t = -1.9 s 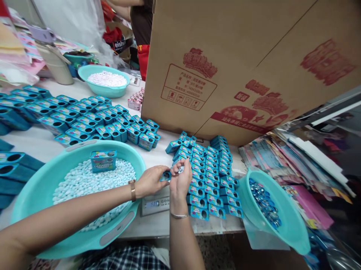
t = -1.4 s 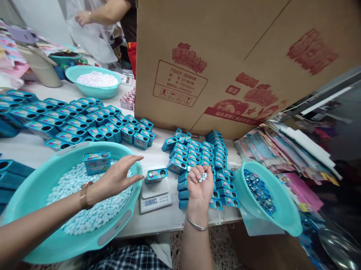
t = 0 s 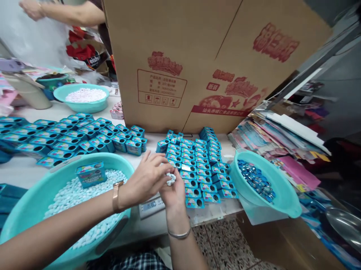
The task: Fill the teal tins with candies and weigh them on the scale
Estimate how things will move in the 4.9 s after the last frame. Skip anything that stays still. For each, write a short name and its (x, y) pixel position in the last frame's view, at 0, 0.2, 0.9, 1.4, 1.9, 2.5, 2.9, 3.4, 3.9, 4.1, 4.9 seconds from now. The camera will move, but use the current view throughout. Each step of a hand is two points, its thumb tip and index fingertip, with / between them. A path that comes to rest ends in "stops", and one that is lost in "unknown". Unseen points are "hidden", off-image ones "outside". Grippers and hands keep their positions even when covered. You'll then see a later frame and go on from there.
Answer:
teal candy tin: (150, 178) (150, 178) (162, 150) (159, 151) stops
teal candy tin: (139, 143) (139, 143) (139, 143) (139, 143) (140, 150) (158, 183) (156, 183) (150, 178) (150, 177) (155, 177) (150, 178)
teal candy tin: (133, 148) (133, 148) (133, 148) (133, 148) (136, 155) (155, 190) (150, 192) (106, 191) (102, 188) stops
handful of pale blue candies: (170, 178) (191, 182) (203, 186) (201, 187) (201, 197) (210, 205) (202, 197) (181, 176) (175, 177) (172, 172) (188, 171)
left hand: (166, 175)/(171, 169) (152, 167)/(154, 157) (158, 154)/(161, 147) (133, 147)/(144, 139) (132, 152)/(141, 145) (151, 191)/(157, 179) (143, 194)/(149, 188) (104, 196)/(109, 187) (145, 187)/(150, 165) (156, 184)/(161, 168) (148, 185)/(149, 164)
right hand: (174, 168)/(174, 169) (193, 171)/(195, 175) (206, 177)/(208, 180) (203, 177)/(205, 180) (203, 185)/(205, 188) (214, 193)/(215, 197) (204, 185)/(206, 189) (186, 166)/(184, 169) (182, 166)/(180, 170) (180, 161)/(175, 164) (190, 161)/(189, 167)

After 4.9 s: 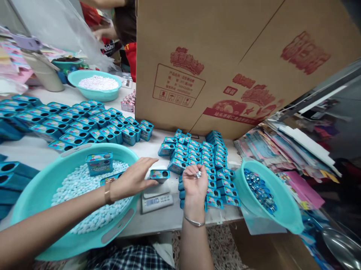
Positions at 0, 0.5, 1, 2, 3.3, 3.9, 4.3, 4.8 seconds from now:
teal candy tin: (159, 175) (159, 175) (162, 174) (163, 176) (166, 177) (162, 177) stops
handful of pale blue candies: (198, 174) (186, 172) (180, 169) (192, 176) (203, 179) (206, 184) (197, 179) (183, 175)
left hand: (158, 183)/(160, 161) (151, 181)/(154, 163) (162, 182)/(167, 170) (160, 177)/(161, 176) (169, 173)/(170, 175) (152, 172)/(153, 165) (158, 181)/(160, 171) (180, 174)/(182, 173)
right hand: (201, 164)/(200, 170) (195, 163)/(192, 167) (187, 160)/(183, 163) (201, 167)/(197, 170) (207, 170)/(205, 174) (211, 175)/(209, 178) (202, 170)/(199, 173) (193, 163)/(189, 169)

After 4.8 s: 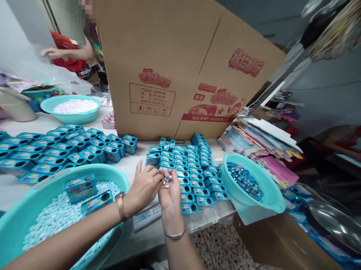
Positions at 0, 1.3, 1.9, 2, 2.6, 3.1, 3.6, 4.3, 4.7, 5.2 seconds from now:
teal candy tin: (147, 187) (147, 187) (147, 187) (147, 187) (150, 184) (156, 160) (152, 164) stops
teal candy tin: (97, 203) (97, 203) (97, 203) (97, 203) (97, 203) (97, 203) (100, 203) (146, 184) stops
handful of pale blue candies: (166, 181) hidden (183, 183) (188, 184) (188, 184) (185, 183) (179, 185) (184, 188) (179, 181) (168, 174)
right hand: (174, 168)/(171, 174) (170, 170)/(167, 174) (189, 174)/(190, 176) (193, 175)/(194, 177) (192, 175)/(193, 177) (189, 174)/(189, 176) (183, 176)/(184, 177) (188, 178)/(187, 180) (183, 171)/(182, 171) (173, 163)/(171, 165)

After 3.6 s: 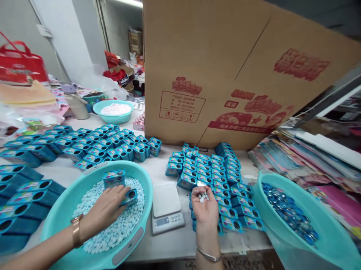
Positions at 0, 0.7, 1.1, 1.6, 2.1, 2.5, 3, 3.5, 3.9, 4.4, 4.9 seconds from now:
teal candy tin: (129, 198) (169, 188) (169, 188) (169, 188) (173, 187) (173, 187) (170, 188) stops
handful of pale blue candies: (202, 197) (208, 201) (203, 192) (192, 183) (183, 179) hidden hidden hidden hidden hidden hidden
left hand: (127, 203)/(132, 188) (168, 192)/(171, 171) (139, 192)/(136, 169) (165, 193)/(168, 172) (176, 192)/(181, 178) (176, 193)/(180, 180) (173, 196)/(174, 178) (169, 195)/(171, 178) (166, 187)/(169, 179) (167, 185)/(169, 182) (167, 184)/(168, 181)
right hand: (208, 188)/(209, 189) (214, 192)/(213, 193) (209, 183)/(207, 183) (198, 171)/(196, 174) (188, 171)/(186, 169) (185, 174)/(183, 169) (195, 173)/(195, 171) (195, 176)/(196, 174) (190, 175)/(191, 171) (189, 177)/(189, 173) (230, 190)/(230, 187)

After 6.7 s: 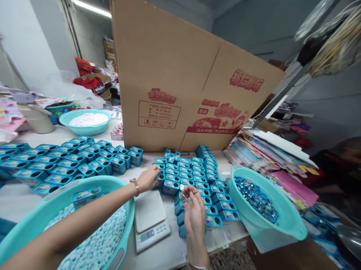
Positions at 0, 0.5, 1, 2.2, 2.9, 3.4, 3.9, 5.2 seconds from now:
teal candy tin: (87, 198) (87, 198) (87, 198) (146, 185) (151, 200) (151, 200) (158, 196) (152, 197)
handful of pale blue candies: hidden hidden hidden hidden (99, 232) (162, 192) (164, 188) (179, 184)
left hand: (158, 181)/(160, 176) (152, 175)/(152, 176) (160, 176)/(161, 176) (145, 193)/(145, 184) (120, 176)/(116, 154) (112, 201)/(112, 186) (160, 201)/(163, 189) (154, 205)/(156, 186)
right hand: (192, 191)/(190, 187) (197, 196)/(195, 192) (184, 194)/(182, 189) (65, 245)/(70, 245) (104, 214)/(99, 218) (164, 177)/(161, 183) (172, 175)/(168, 179) (183, 174)/(182, 179)

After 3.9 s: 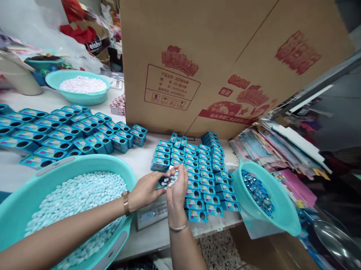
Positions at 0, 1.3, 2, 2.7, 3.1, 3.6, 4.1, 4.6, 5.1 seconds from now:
teal candy tin: (162, 182) (157, 184) (149, 152) stops
teal candy tin: (140, 131) (140, 131) (140, 131) (146, 122) (163, 182) (159, 193) (154, 189) (158, 186) (159, 184)
teal candy tin: (137, 137) (137, 137) (137, 137) (143, 126) (159, 191) (150, 203) (107, 187) (100, 191) (100, 191)
handful of pale blue candies: (173, 178) (190, 176) (198, 180) (205, 185) (212, 199) (211, 202) (189, 184) (174, 179) (174, 176)
left hand: (165, 189)/(169, 176) (159, 193)/(163, 174) (143, 153)/(148, 144) (142, 129)/(148, 116) (156, 195)/(166, 174) (146, 211)/(162, 186) (106, 193)/(111, 182) (158, 200)/(162, 176) (162, 190)/(165, 180)
right hand: (182, 166)/(177, 169) (195, 166)/(193, 171) (201, 170)/(201, 175) (208, 174)/(208, 180) (216, 187)/(215, 194) (216, 189)/(215, 196) (194, 172)/(191, 178) (183, 166)/(177, 171) (181, 167)/(176, 171)

